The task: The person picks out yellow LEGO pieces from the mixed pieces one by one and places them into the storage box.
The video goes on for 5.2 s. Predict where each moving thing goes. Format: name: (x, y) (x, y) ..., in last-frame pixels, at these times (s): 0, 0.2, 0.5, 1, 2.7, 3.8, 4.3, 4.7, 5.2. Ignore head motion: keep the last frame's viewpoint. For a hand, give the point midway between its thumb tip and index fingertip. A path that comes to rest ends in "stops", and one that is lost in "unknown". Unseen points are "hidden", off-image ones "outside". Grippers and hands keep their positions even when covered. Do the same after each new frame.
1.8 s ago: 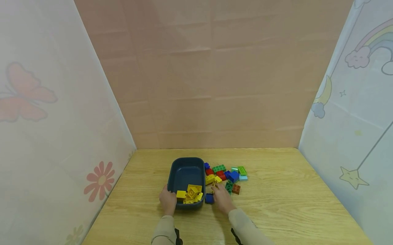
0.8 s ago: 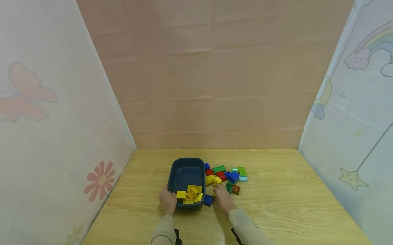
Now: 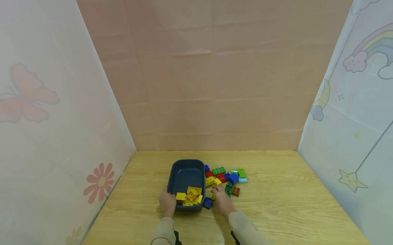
small yellow LEGO brick: (213, 197) (213, 197) (213, 197) (212, 195) (197, 196) stops
right hand: (217, 198) (217, 198) (217, 198) (216, 193) (199, 200) (200, 204) (202, 199) (211, 192) (217, 188)

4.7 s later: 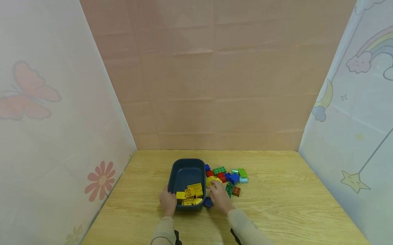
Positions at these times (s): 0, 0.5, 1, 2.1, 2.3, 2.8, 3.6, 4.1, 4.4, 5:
small yellow LEGO brick: (219, 180) (218, 181) (218, 181) (218, 181) (218, 181) (218, 182) (220, 182) (221, 182) (219, 180) (209, 179)
right hand: (212, 192) (217, 188) (219, 188) (220, 188) (220, 189) (220, 190) (221, 193) (223, 190) (222, 187) (211, 186)

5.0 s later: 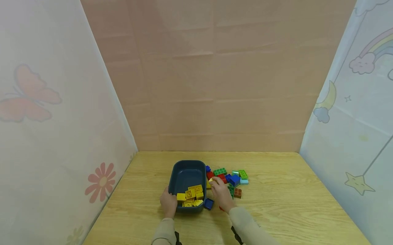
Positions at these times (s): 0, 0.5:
small yellow LEGO brick: (211, 180) (202, 185)
right hand: (213, 188) (203, 193)

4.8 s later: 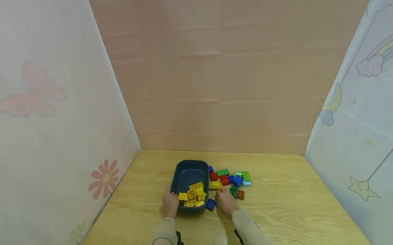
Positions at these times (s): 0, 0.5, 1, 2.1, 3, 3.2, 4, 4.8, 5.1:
small square yellow LEGO brick: (219, 195) (218, 197) (217, 195) (213, 187) (206, 185) (202, 187) (199, 193) stops
right hand: (220, 200) (220, 202) (219, 199) (216, 194) (207, 194) (205, 196) (201, 202) stops

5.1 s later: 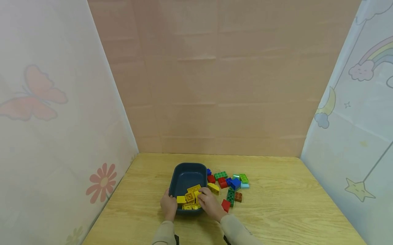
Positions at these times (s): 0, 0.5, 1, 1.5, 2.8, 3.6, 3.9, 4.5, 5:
long yellow LEGO brick: (214, 189) (214, 189) (212, 186) (212, 186) (212, 194) (213, 194) (214, 190) (211, 182) (204, 182)
right hand: (200, 202) (209, 194) (214, 192) (214, 196) (219, 199) (221, 197) (221, 195) (218, 187) (210, 187)

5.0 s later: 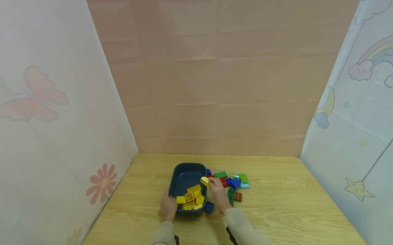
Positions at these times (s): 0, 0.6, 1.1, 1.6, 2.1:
long yellow LEGO brick: (205, 182) (195, 186) (192, 191) (190, 195) (190, 195)
right hand: (211, 187) (200, 192) (197, 198) (196, 202) (196, 203)

